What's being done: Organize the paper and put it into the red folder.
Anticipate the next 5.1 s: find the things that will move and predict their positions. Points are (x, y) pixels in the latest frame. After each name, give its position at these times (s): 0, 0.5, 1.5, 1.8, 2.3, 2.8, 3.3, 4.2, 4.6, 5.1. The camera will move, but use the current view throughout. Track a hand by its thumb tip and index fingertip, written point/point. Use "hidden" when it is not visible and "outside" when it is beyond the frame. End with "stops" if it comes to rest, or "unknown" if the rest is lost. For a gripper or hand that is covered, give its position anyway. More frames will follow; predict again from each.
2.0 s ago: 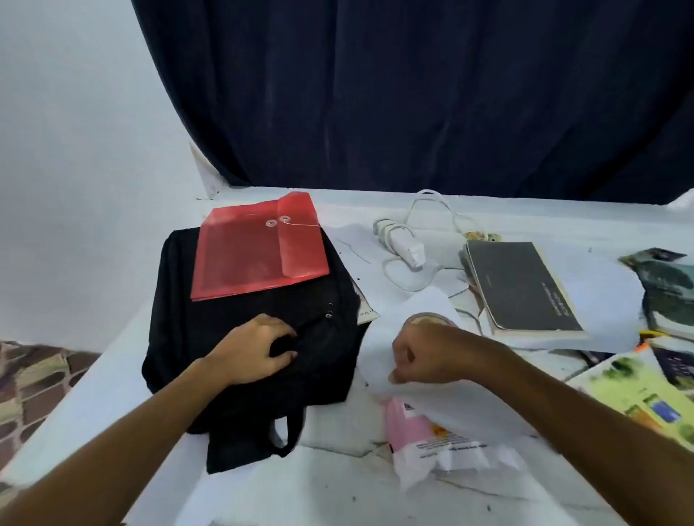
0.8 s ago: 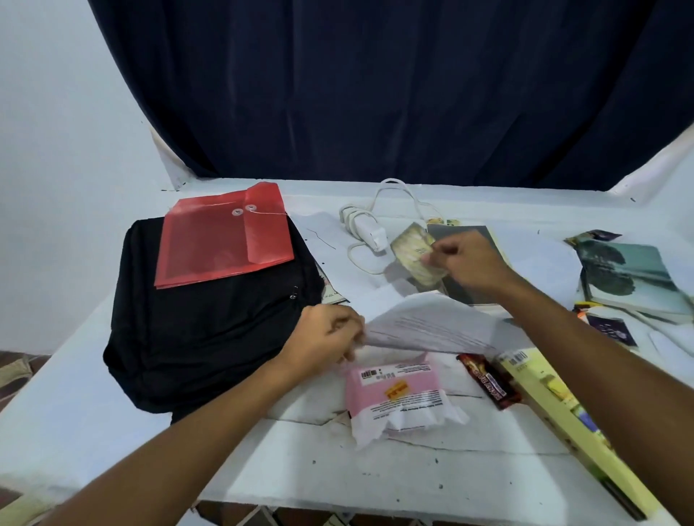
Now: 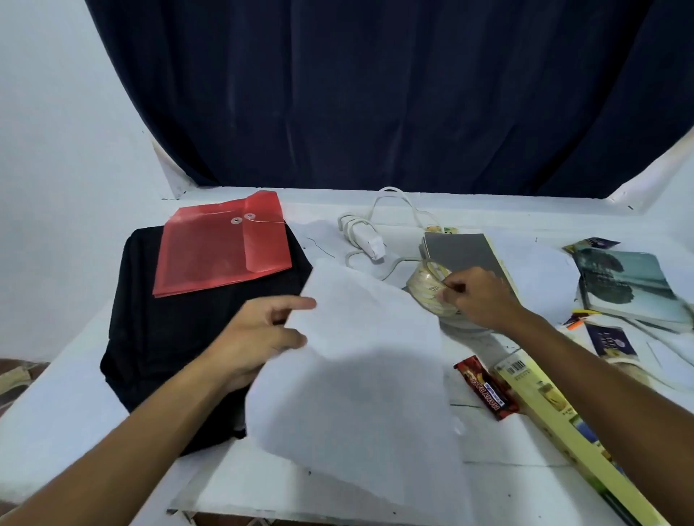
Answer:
roll of clear tape: (433, 287) (397, 319) stops
white paper sheet: (352, 385) (274, 320) (215, 315) (198, 337) (161, 372) (52, 451) outside (259, 295) (267, 267) (287, 245)
white paper sheet: (65, 428) (85, 439) (110, 453) (85, 476) outside hidden hidden hidden hidden hidden
left hand: (300, 345)/(313, 307) (223, 323)/(227, 285) (48, 433)/outside (87, 467)/(44, 480) outside outside outside (219, 287)/(231, 265) (233, 256)/(240, 234) (257, 234)/(264, 212)
right hand: (441, 293)/(457, 306) (402, 334)/(405, 335) (249, 294)/(244, 283) (232, 310)/(222, 301) (194, 336)/(180, 331) (95, 391)/(94, 386) (59, 298)/(40, 307) (316, 272)/(312, 271) (360, 239)/(368, 221) (364, 227)/(371, 209)

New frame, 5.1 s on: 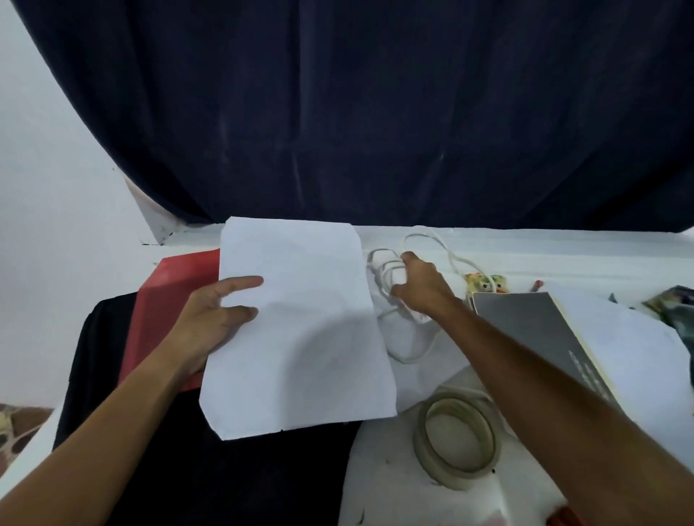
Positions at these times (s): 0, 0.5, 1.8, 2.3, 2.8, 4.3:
white power strip with cord: (399, 284) (520, 304) (512, 313) stops
dark gray notebook: (537, 342) (537, 342) (537, 342) (537, 342) (537, 342) (551, 367)
white paper sheet: (297, 328) (331, 307) (245, 310) (264, 312) (312, 302) (421, 262)
white paper sheet: (418, 358) (418, 358) (375, 274) (375, 249) (305, 296) hidden
left hand: (256, 315)/(265, 284) (298, 294)/(306, 265) (207, 301)/(213, 273) (230, 300)/(237, 272) (269, 277)/(259, 247) (392, 231)/(399, 194)
right hand: (395, 288)/(402, 261) (511, 300)/(533, 295) (412, 235)/(413, 240) (425, 216)/(427, 218) (380, 258)/(383, 264) (530, 303)/(527, 318)

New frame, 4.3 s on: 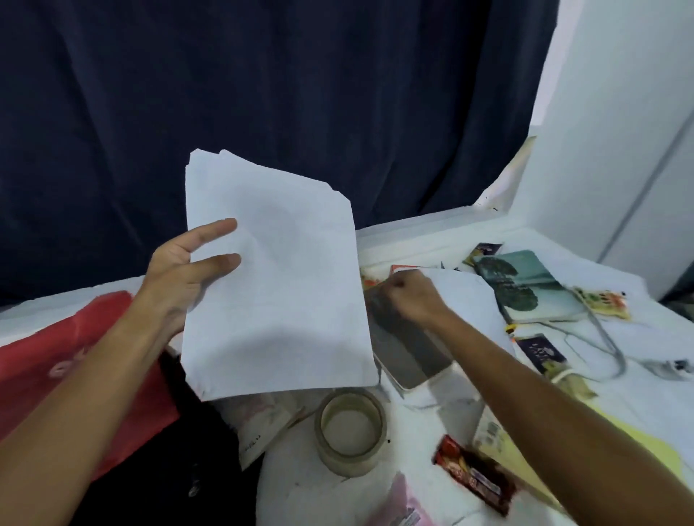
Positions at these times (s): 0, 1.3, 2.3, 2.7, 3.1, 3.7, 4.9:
white paper sheet: (276, 282) (414, 336) (417, 317) (446, 291) (509, 297) (610, 329) (685, 426)
white paper sheet: (472, 309) (526, 263) (430, 309) hidden hidden hidden hidden
left hand: (240, 260)/(236, 224) (381, 327)/(377, 307) (395, 286)/(391, 266) (424, 265)/(426, 242) (477, 287)/(484, 266) (572, 317)/(577, 290) (652, 423)/(646, 391)
right hand: (381, 289)/(383, 302) (565, 239)/(560, 245) (450, 294)/(452, 292) (479, 281)/(470, 275) (546, 274)/(547, 263) outside outside

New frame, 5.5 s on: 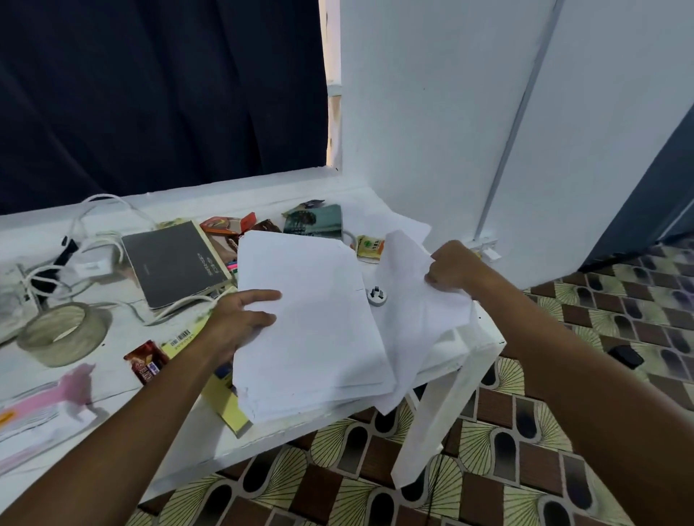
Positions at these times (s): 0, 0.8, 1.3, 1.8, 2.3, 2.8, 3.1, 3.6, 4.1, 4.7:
white paper sheet: (309, 325) (274, 345) (293, 314) (295, 273) (323, 249) (331, 257) (334, 257) (329, 256) (331, 260) (321, 233)
white paper sheet: (418, 309) (353, 290) (285, 307) hidden hidden hidden hidden hidden hidden hidden
white paper sheet: (385, 222) (385, 222) (385, 222) (385, 222) (385, 222) (385, 233) (381, 231) (384, 203) (355, 167) (313, 236)
left hand: (275, 318)/(281, 296) (264, 294)/(270, 300) (255, 279)/(258, 254) (268, 248)/(272, 227) (298, 236)/(297, 219) (304, 248)/(299, 237) (308, 250)/(302, 240) (303, 247)/(297, 236) (301, 241)/(297, 237) (301, 220)/(304, 198)
right hand: (431, 273)/(433, 270) (393, 261)/(390, 260) (336, 286)/(343, 288) (336, 251)/(338, 245) (383, 201)/(382, 206) (392, 212)/(401, 210) (385, 212)/(390, 210) (385, 167)/(388, 163) (374, 134)/(375, 137) (343, 214)/(342, 209)

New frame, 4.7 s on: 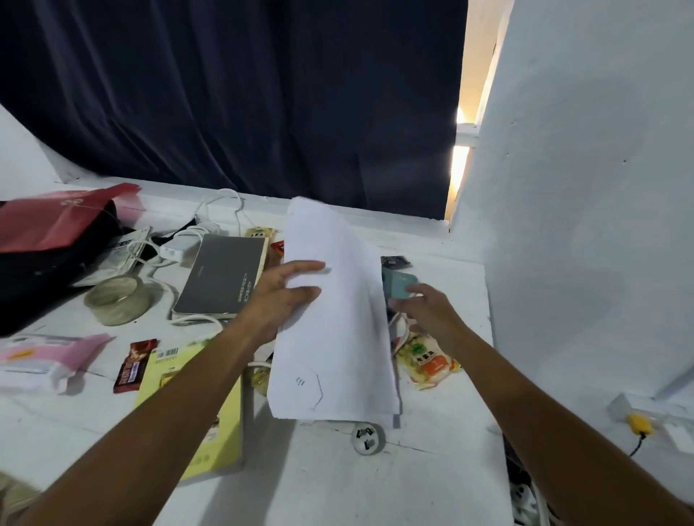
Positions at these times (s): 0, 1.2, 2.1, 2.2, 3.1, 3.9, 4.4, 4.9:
white paper sheet: (331, 320) (319, 408) (343, 420) (343, 418) (341, 391) (80, 292) (40, 227) (83, 184)
left hand: (318, 293)/(327, 272) (263, 416)/(266, 386) (264, 371)/(274, 375) (266, 382)/(275, 382) (283, 408)/(288, 386) (29, 306)/(51, 291) outside/(7, 228) (63, 231)/(55, 218)
right hand: (387, 302)/(400, 291) (368, 446)/(377, 423) (397, 419)/(411, 421) (392, 428)/(406, 422) (380, 438)/(383, 421) (120, 306)/(122, 290) (79, 228)/(75, 222) (102, 190)/(102, 186)

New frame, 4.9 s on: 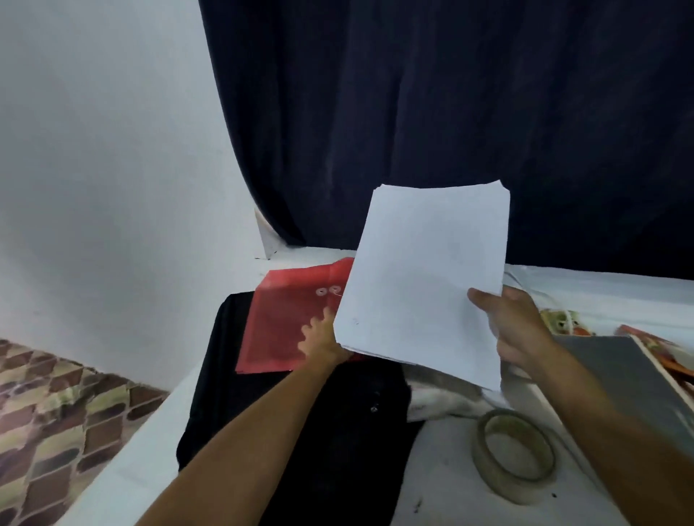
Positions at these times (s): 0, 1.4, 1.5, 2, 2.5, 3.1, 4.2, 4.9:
red plastic folder: (295, 314) (349, 333) (351, 332) (349, 316) (348, 311) (350, 313) (373, 355) (379, 367)
white paper sheet: (428, 282) (513, 337) (516, 338) (509, 339) (481, 324) (447, 319) (374, 349) (375, 365)
left hand: (357, 335)/(328, 314) (372, 383)/(388, 362) (373, 370)/(388, 361) (402, 376)/(373, 313) (413, 381)/(382, 299) (409, 368)/(401, 306) (307, 331)/(284, 318) (313, 327)/(314, 319)
right hand: (468, 291)/(463, 285) (536, 307)/(535, 306) (541, 308)/(537, 307) (539, 297)/(532, 299) (529, 293)/(525, 293) (476, 314)/(472, 312) (415, 336)/(411, 339) (410, 345)/(402, 340)

